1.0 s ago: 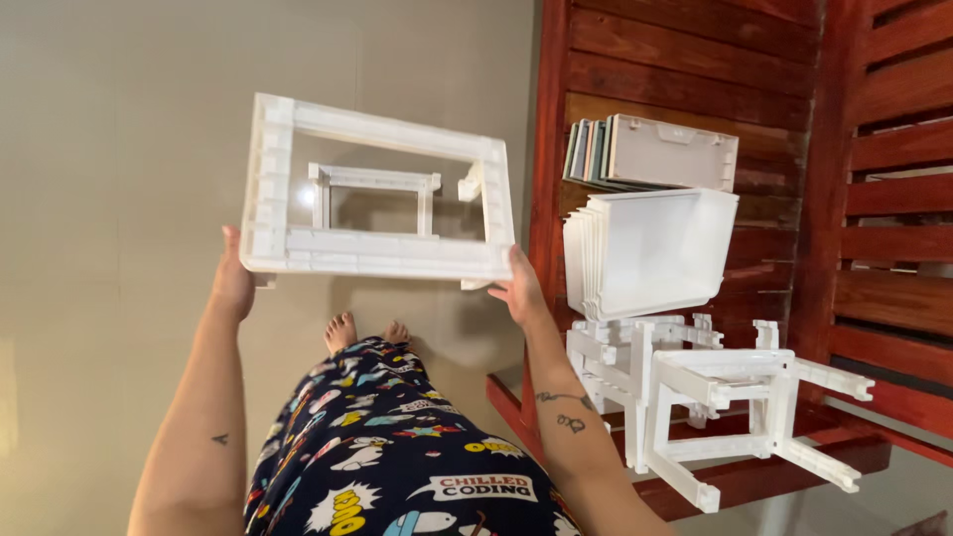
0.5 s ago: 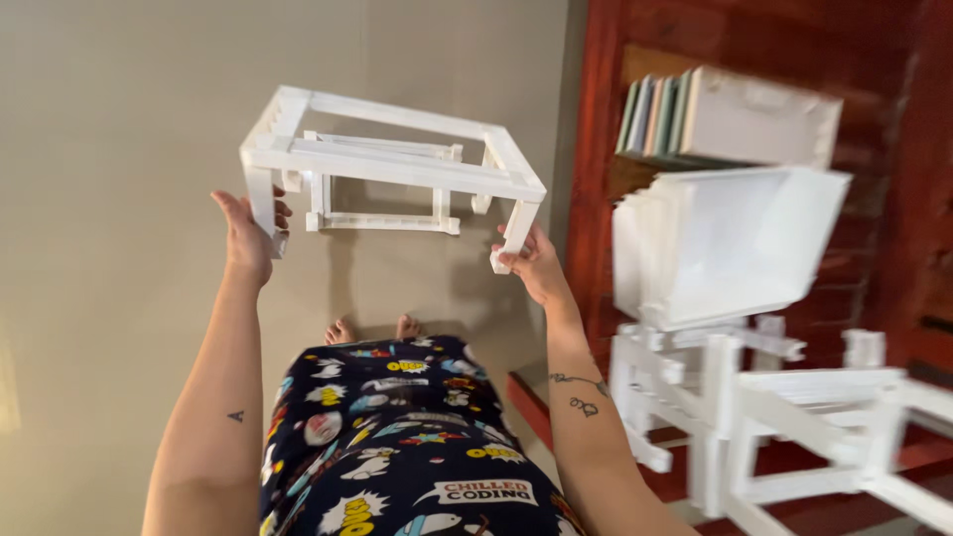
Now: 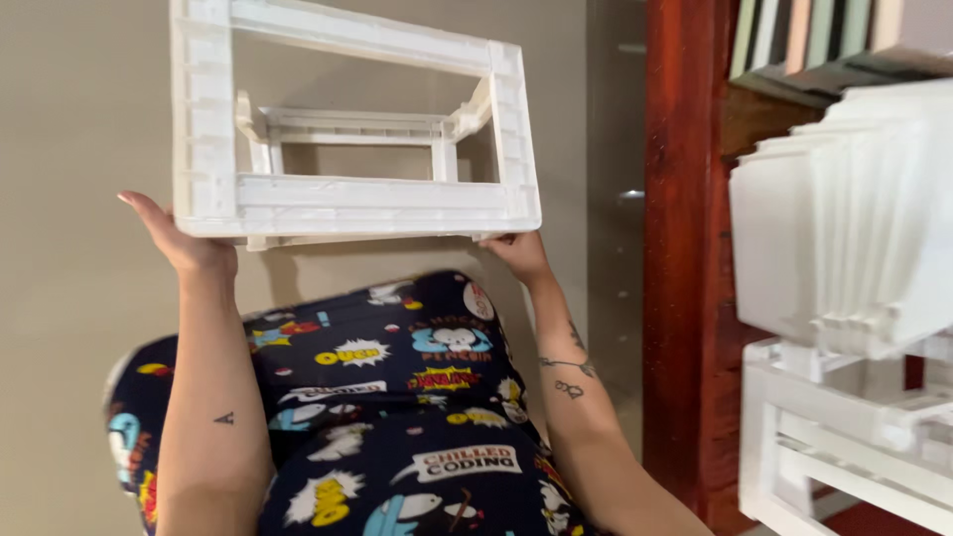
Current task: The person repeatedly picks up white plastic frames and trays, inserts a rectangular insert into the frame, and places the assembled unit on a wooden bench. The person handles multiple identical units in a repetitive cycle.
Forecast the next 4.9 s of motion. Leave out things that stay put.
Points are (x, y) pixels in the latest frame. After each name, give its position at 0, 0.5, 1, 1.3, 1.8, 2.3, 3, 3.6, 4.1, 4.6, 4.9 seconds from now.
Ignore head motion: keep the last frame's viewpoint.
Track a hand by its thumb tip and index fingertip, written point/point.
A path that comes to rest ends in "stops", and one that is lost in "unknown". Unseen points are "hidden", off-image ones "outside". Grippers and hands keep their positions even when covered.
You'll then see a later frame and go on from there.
white plastic frame with long legs: (357, 127) (346, 146) (359, 141) (365, 137) (316, 144) (318, 119) (279, 155) (289, 123) (233, 130) (222, 145) (223, 60)
white plastic base frame with wheels: (357, 167) (357, 167) (357, 167) (357, 167) (357, 167) (391, 199) (434, 200) (439, 179) (386, 138) (362, 154) (354, 148)
left hand: (121, 202)/(202, 169) (171, 200)/(219, 178) (219, 254)/(190, 230) (203, 246)/(205, 209) (453, 245)/(449, 215) (442, 271)/(439, 227) (414, 272)/(415, 227) (453, 262)/(447, 208) (454, 233)/(430, 199) (510, 257)/(468, 202) (437, 148)/(460, 148)
right hand: (484, 244)/(486, 231) (482, 227)/(483, 213) (483, 226)/(484, 218) (480, 229)/(484, 217) (449, 247)/(457, 224) (433, 263)/(445, 223) (415, 263)/(437, 226) (433, 250)/(460, 218) (459, 226)/(468, 195) (439, 170)/(467, 127) (423, 162)/(426, 139)

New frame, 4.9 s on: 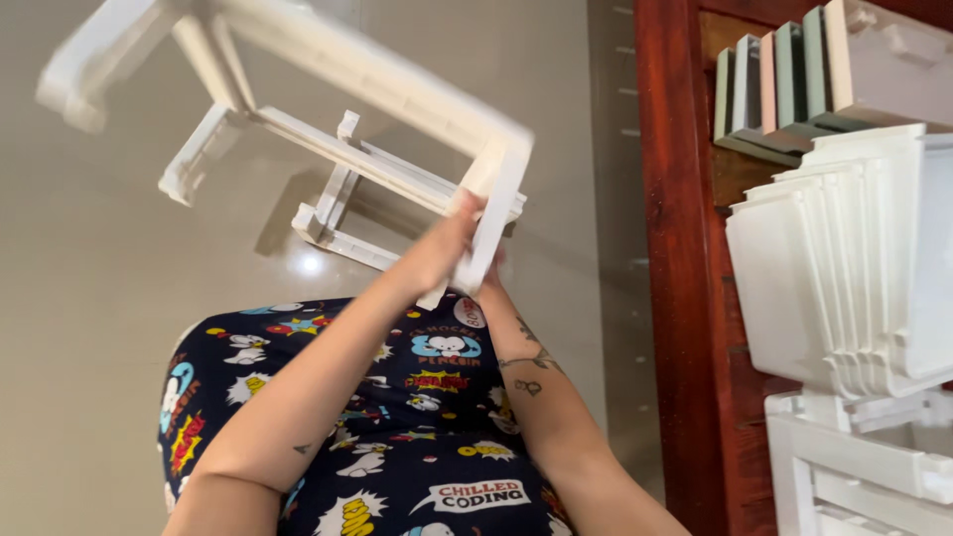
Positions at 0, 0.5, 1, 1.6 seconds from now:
white plastic frame with long legs: (313, 127) (420, 168) (382, 194) (330, 182)
white plastic base frame with wheels: (399, 213) (413, 217) (420, 222) (441, 231)
left hand: (472, 201)/(490, 209) (453, 256)/(454, 253) (426, 279)/(431, 266) (372, 274)/(373, 243)
right hand: (457, 229)/(461, 211) (521, 262)/(494, 275) (466, 297)/(485, 268) (419, 292)/(426, 254)

